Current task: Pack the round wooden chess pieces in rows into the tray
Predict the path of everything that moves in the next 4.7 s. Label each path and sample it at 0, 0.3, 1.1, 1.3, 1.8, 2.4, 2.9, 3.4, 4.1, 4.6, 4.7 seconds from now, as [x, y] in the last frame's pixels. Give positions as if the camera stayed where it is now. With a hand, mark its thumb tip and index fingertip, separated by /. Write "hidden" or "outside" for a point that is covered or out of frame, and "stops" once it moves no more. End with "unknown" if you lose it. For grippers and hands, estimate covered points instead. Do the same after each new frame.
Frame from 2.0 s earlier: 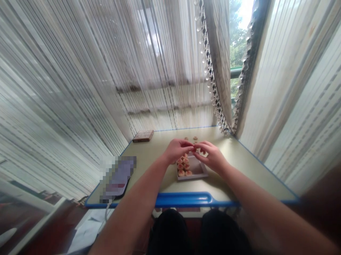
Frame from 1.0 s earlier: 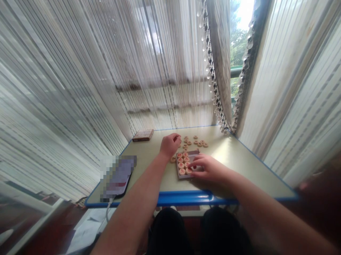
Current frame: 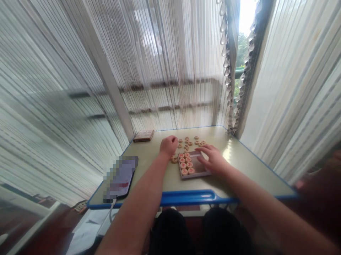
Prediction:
round wooden chess piece: [175, 160] [175, 160] [175, 160] [175, 160] [175, 159] [175, 155] [174, 151] [175, 152] hidden hidden hidden
left hand: [176, 139]/[178, 141] [177, 140]/[177, 142] [181, 146]/[182, 141] [174, 160]/[179, 146] [178, 163]/[180, 149] [180, 152]/[178, 144] [175, 155]/[174, 150] [174, 157]/[170, 152] [177, 153]/[179, 148] [184, 151]/[187, 150] [184, 151]/[187, 150]
right hand: [198, 157]/[195, 151] [202, 157]/[194, 152] [209, 147]/[206, 142] [206, 150]/[202, 146] [206, 151]/[200, 147] [206, 152]/[200, 147] stops

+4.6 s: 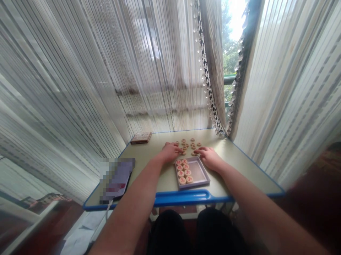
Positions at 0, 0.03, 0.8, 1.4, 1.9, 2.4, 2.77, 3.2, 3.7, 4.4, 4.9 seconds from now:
left hand: [180, 154]/[183, 152] [180, 153]/[183, 152] [177, 151]/[180, 148] [170, 154]/[179, 148] [172, 149]/[176, 144] [178, 147]/[181, 144] [183, 146]/[186, 148] [181, 149]/[184, 150] [175, 147]/[178, 147] [172, 147]/[178, 148] [172, 145]/[174, 147]
right hand: [201, 156]/[194, 151] [201, 156]/[194, 151] [201, 155]/[196, 151] [202, 155]/[197, 151] [201, 152]/[194, 146] [196, 144]/[193, 144] [195, 145]/[192, 144] [193, 151]/[187, 149] [194, 149]/[191, 147] [192, 149]/[188, 147] [197, 149]/[193, 150]

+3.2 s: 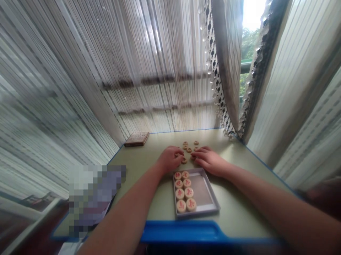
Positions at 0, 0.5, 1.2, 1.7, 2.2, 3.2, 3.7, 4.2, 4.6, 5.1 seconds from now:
round wooden chess piece with dark character: hidden hidden hidden hidden [200, 156] [199, 179] [198, 176] [199, 173] stops
left hand: [182, 156]/[185, 157] [174, 153]/[178, 153] [171, 153]/[178, 153] [171, 151]/[174, 151] [171, 151]/[173, 153] [173, 154]/[175, 155] stops
right hand: [196, 159]/[189, 155] [198, 156]/[193, 152] [196, 156]/[191, 153] [201, 156]/[196, 157] [200, 156]/[198, 156] [202, 184]/[197, 179] [201, 178]/[197, 178] [201, 174]/[195, 172] [202, 176]/[199, 175] [199, 167]/[198, 171]

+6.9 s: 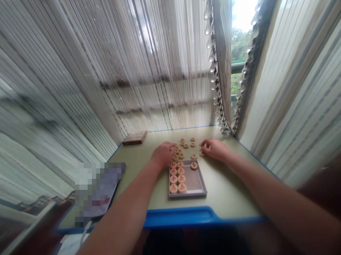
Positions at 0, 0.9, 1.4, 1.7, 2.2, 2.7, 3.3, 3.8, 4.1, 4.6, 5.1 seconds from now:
round wooden chess piece with dark character: [202, 147] [195, 175] [193, 174] stops
left hand: [172, 149]/[177, 144] [175, 149]/[178, 149] [175, 149]/[177, 149] [176, 151]/[178, 151] [175, 150]/[177, 151] [175, 150]/[177, 151] [173, 149]/[175, 142] [169, 147]/[172, 143] [173, 151]/[176, 147] [168, 153]/[179, 150] [177, 146]/[179, 145]
right hand: [203, 147]/[202, 147] [197, 179]/[193, 171] [197, 178]/[192, 178] [197, 175]/[196, 175] [198, 173]/[196, 175] [195, 165]/[192, 165] [199, 150]/[196, 146] [205, 151]/[205, 153] [202, 155]/[200, 152] [199, 155]/[195, 155] [200, 146]/[200, 138]

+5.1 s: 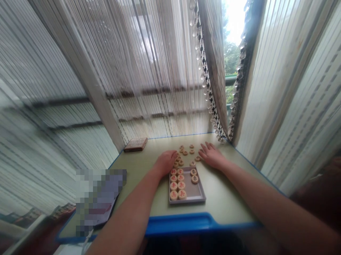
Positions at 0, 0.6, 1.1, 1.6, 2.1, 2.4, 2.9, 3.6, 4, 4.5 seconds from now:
round wooden chess piece with dark character: hidden hidden hidden [192, 155] [193, 155] [193, 156] [194, 161] [194, 169] stops
left hand: [177, 153]/[178, 152] [175, 148]/[181, 153] [174, 147]/[179, 154] [176, 148]/[181, 156] stops
right hand: [199, 153]/[199, 145] [194, 153]/[189, 147] [191, 156]/[186, 154] [194, 158]/[190, 157] [197, 156]/[191, 157] [193, 158]/[191, 158] [195, 164]/[191, 159] [196, 172]/[192, 173] [196, 172]/[193, 173] [202, 157]/[201, 155]

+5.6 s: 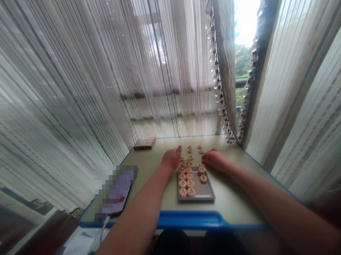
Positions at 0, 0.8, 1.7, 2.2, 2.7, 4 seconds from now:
round wooden chess piece with dark character: [203, 158] [203, 160] [205, 158] [203, 175] [205, 177] [204, 178]
left hand: [181, 147]/[181, 157] [182, 155]/[184, 152] [186, 156]/[188, 154] [192, 156]/[193, 157] [191, 156]/[192, 157] [184, 155]/[186, 148]
right hand: [202, 161]/[201, 160] [203, 162]/[202, 160] [204, 160]/[207, 159] [203, 177]/[202, 172] [206, 181]/[203, 177] [208, 158]/[207, 156]

